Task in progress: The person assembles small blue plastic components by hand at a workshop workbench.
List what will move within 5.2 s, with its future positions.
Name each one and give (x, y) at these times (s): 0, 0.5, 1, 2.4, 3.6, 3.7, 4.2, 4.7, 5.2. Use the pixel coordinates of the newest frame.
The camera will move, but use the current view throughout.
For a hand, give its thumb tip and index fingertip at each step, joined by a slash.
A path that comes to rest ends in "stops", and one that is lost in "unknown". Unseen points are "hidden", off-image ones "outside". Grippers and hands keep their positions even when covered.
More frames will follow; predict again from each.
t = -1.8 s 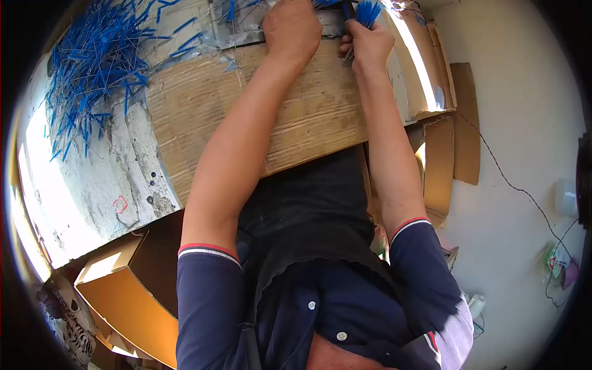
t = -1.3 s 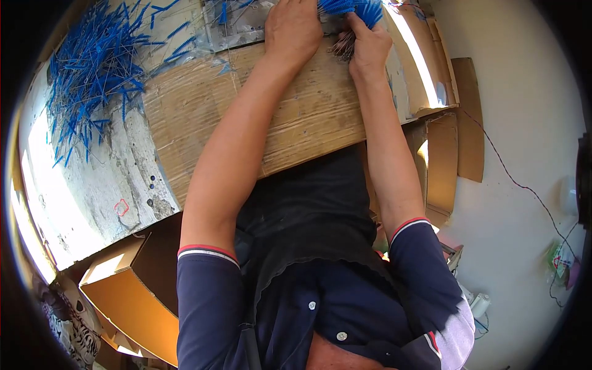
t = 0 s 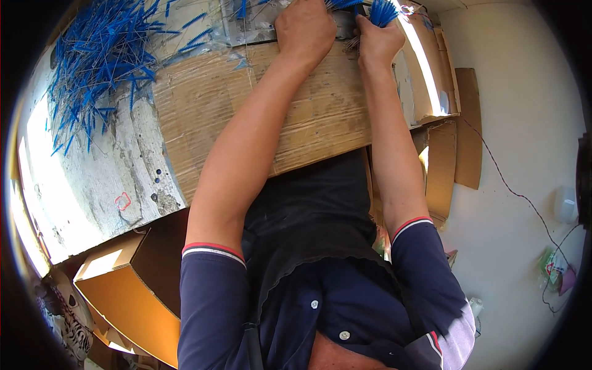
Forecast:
bunch of blue wire brushes: (339, 4) (346, 8) (346, 11) (327, 1) (325, 6) (328, 7) (344, 8) (337, 5) (324, 3)
left hand: (319, 8)/(316, 4) (325, 8)/(324, 1) (323, 15)/(325, 10) outside outside outside (321, 10)/outside (319, 10)/(321, 5) outside
right hand: (359, 14)/(362, 20) (370, 12)/(371, 17) (371, 21)/(366, 23) (363, 25)/(357, 30) (360, 19)/(362, 21) (359, 18)/(361, 21) (370, 23)/(370, 24) (366, 26)/(367, 28) (363, 22)/(364, 25)

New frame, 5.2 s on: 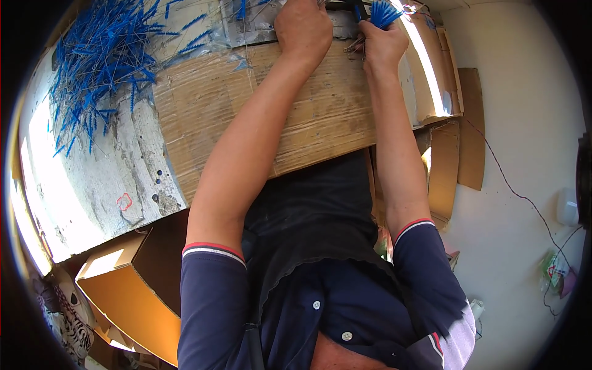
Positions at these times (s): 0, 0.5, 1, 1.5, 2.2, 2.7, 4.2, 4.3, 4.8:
bunch of blue wire brushes: (323, 3) (340, 4) (346, 9) (319, 4) (342, 3) (348, 7) (324, 5) (329, 5) (344, 8)
left hand: outside (321, 7)/outside (323, 14)/(322, 6) (312, 2)/outside (323, 7)/(322, 2) (324, 17)/(327, 7) outside outside (323, 6)/(321, 1)

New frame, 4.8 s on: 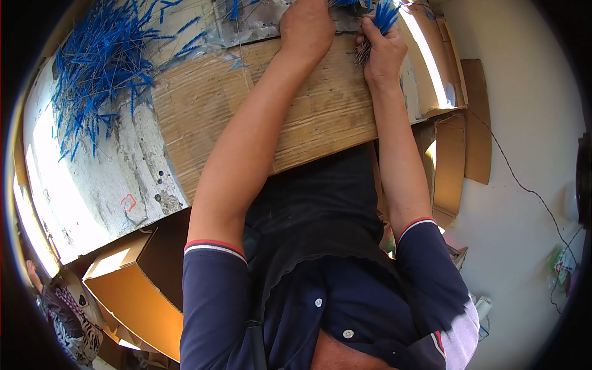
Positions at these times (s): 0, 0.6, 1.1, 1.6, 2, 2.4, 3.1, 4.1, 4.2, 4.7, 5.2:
bunch of blue wire brushes: (383, 20) (376, 23) (374, 20) (373, 20) (382, 25) (378, 20) (367, 22) (373, 11) (377, 12) (382, 21) (376, 16)
bunch of blue wire brushes: (340, 3) outside outside outside (341, 5) outside outside outside outside outside outside
left hand: (319, 2)/outside (315, 4)/outside outside (320, 6)/outside (319, 15)/(318, 4) (316, 1)/outside outside/(338, 0) outside outside (323, 6)/outside (313, 2)/outside
right hand: (366, 18)/(365, 18) (363, 25)/(365, 29) (363, 21)/(365, 29) (360, 20)/(362, 28) (367, 22)/(366, 27) (364, 23)/(359, 19) (352, 29)/(354, 26) (356, 14)/(357, 17) (358, 12)/(358, 16) (362, 19)/(365, 21) (359, 19)/(359, 17)

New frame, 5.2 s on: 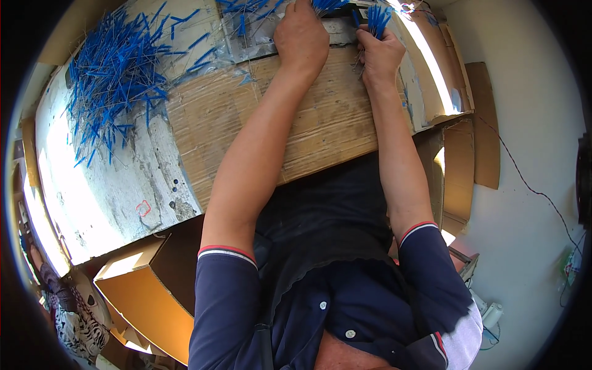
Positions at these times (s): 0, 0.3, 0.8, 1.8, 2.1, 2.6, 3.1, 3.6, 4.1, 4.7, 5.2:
bunch of blue wire brushes: (327, 5) (324, 6) (339, 9) (326, 4) (328, 4) (326, 10) (340, 12) (345, 13) (330, 8) (330, 8) (336, 12)
left hand: (314, 15)/(309, 5) (312, 12)/(311, 3) (320, 20)/(319, 9) (317, 12)/(307, 8) (311, 11)/(307, 6) (313, 11)/(309, 5) (322, 19)/(318, 13) (322, 27)/(325, 15) (316, 13)/(313, 11) stops

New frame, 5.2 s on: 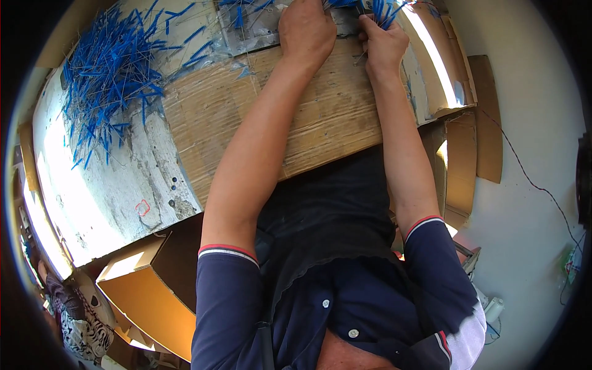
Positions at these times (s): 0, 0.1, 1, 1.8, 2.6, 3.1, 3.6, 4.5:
bunch of blue wire brushes: (384, 17) (385, 18) (379, 19) (385, 23) (376, 17) (377, 23) (386, 26) (367, 26)
bunch of blue wire brushes: (339, 3) (342, 2) outside (340, 5) (319, 0) (344, 7) (349, 9) (331, 3)
left hand: (318, 6)/(318, 0) (320, 7)/(321, 2) (309, 3)/outside (323, 13)/(319, 5) (308, 3)/outside (320, 12)/(321, 5) (322, 15)/(325, 8) (335, 4)/outside
right hand: (364, 16)/(364, 18) (367, 18)/(367, 21) (366, 24)/(367, 35) (370, 22)/(366, 30) (366, 24)/(368, 35) (363, 21)/(362, 33) (370, 24)/(369, 25) (354, 29)/(353, 30)

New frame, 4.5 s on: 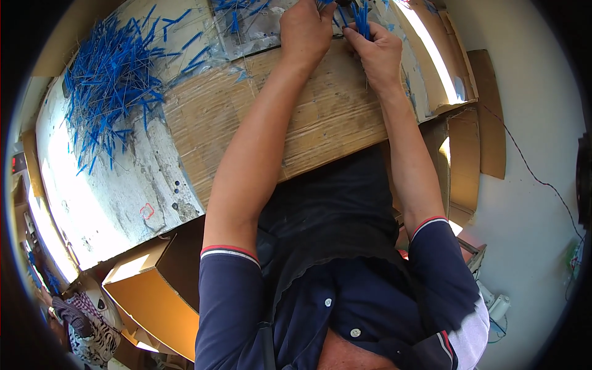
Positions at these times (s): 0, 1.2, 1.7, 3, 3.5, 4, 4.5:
bunch of blue wire brushes: (362, 24) (370, 11) (375, 19) (375, 14) (373, 21) (376, 10) (371, 12)
bunch of blue wire brushes: (324, 4) hidden (334, 4) (339, 4) (340, 7) (338, 5) (336, 4)
left hand: (328, 4)/outside outside (315, 6)/outside (320, 10)/(319, 5) (317, 14)/(318, 6) (309, 1)/outside (314, 6)/outside
right hand: (349, 28)/(348, 29) (356, 16)/(356, 21) (361, 20)/(361, 22) (362, 13)/(358, 18) (355, 21)/(358, 23) (353, 11)/(359, 15) (358, 14)/(358, 15)

